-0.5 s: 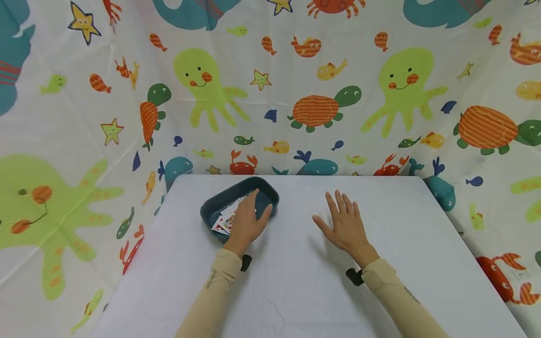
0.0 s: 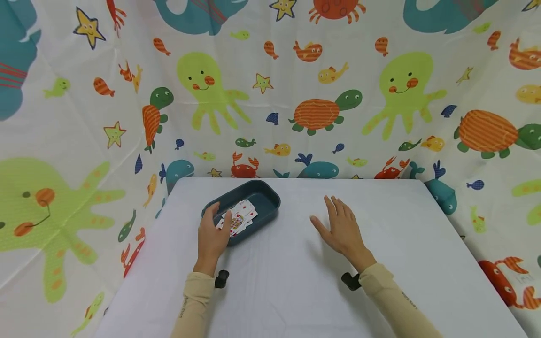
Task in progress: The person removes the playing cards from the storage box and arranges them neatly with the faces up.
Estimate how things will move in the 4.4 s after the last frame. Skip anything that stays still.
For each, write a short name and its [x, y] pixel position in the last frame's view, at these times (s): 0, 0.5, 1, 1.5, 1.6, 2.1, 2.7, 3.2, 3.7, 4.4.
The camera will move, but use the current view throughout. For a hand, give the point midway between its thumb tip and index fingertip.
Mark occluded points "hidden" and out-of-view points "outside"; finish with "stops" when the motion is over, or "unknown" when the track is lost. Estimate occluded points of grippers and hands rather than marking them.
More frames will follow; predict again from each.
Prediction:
left hand: [219, 208] [203, 221] [204, 226] [204, 225] [204, 225] [204, 225] [199, 227] [200, 227] [205, 228] [205, 228]
right hand: [315, 209] [303, 210] [287, 212] [265, 210] [261, 209] unknown

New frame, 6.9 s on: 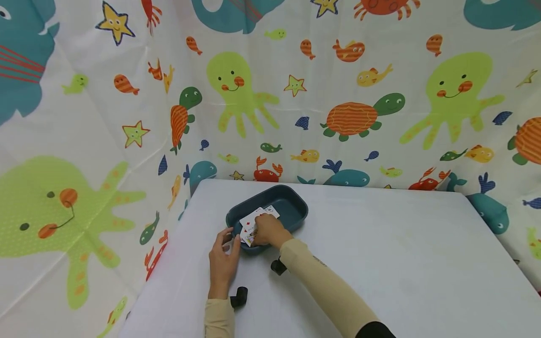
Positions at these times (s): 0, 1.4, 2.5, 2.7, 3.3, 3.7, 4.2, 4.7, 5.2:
red king playing card: [252, 236] [272, 221] [360, 234] [359, 242] [343, 241] [337, 232] [326, 226] [325, 221] [327, 221]
right hand: [249, 236] [266, 220] [354, 236] [352, 244] [338, 242] [333, 233] [321, 226] [318, 222] [318, 221]

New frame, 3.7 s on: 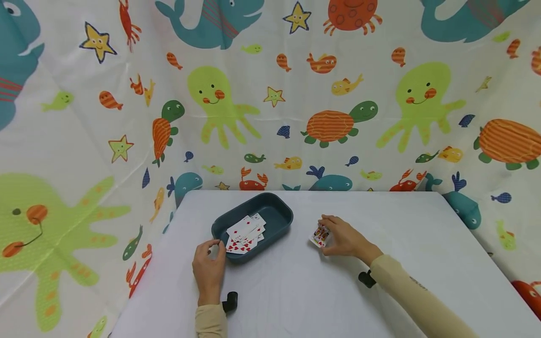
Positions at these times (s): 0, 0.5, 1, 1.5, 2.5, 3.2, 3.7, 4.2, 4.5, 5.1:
red king playing card: [320, 236] [310, 230] [309, 225] [311, 225] stops
right hand: [317, 237] [305, 231] [303, 226] [303, 226] [304, 202] [286, 203] [269, 211] [251, 215] [241, 218] [235, 222]

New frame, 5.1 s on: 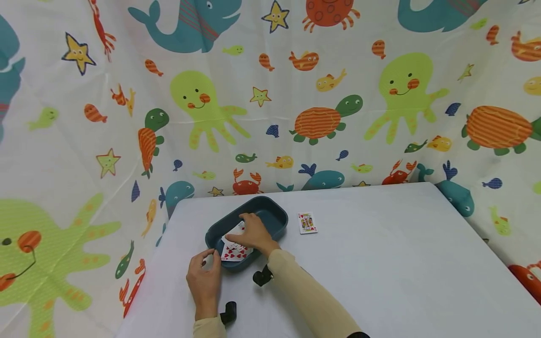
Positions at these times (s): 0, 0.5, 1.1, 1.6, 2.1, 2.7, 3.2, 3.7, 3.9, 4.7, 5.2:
two of diamonds playing card: [234, 235] [233, 235] [232, 237] [234, 236] [236, 228] [241, 219] [257, 216] [285, 214] [297, 214] [325, 222] [330, 226]
right hand: [228, 227] [226, 233] [228, 237] [229, 237] [230, 229] [235, 221] [251, 216] [278, 214] [291, 213] [321, 222] [325, 225]

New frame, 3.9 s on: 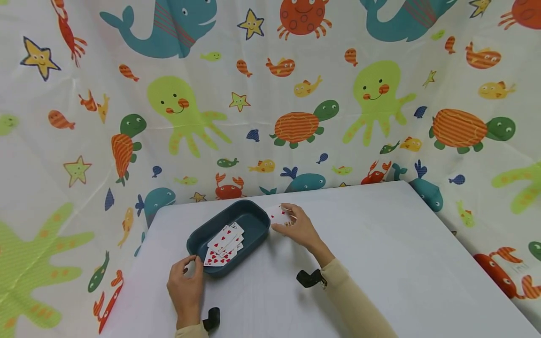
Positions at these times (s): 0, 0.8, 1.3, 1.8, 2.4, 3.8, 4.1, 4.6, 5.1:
two of diamonds playing card: [278, 216] [305, 223] stops
right hand: [273, 215] [303, 222] [307, 226] [303, 222] [301, 222] [308, 216] [306, 214] [295, 216] [276, 219]

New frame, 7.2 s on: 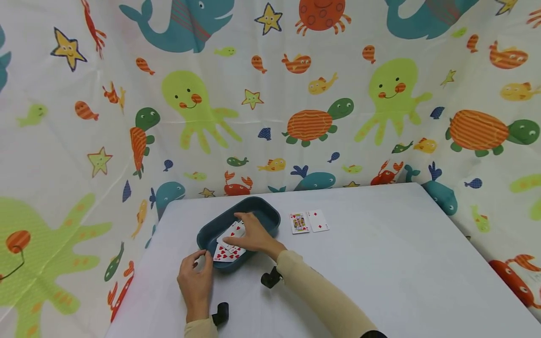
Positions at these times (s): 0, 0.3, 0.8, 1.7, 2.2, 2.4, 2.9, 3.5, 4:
three of hearts playing card: [231, 234] [231, 234] [229, 238] [228, 241] [228, 241] [228, 239] [228, 233] [232, 223] [247, 214]
right hand: [225, 228] [223, 230] [221, 237] [224, 241] [224, 241] [224, 239] [222, 233] [226, 224] [242, 216]

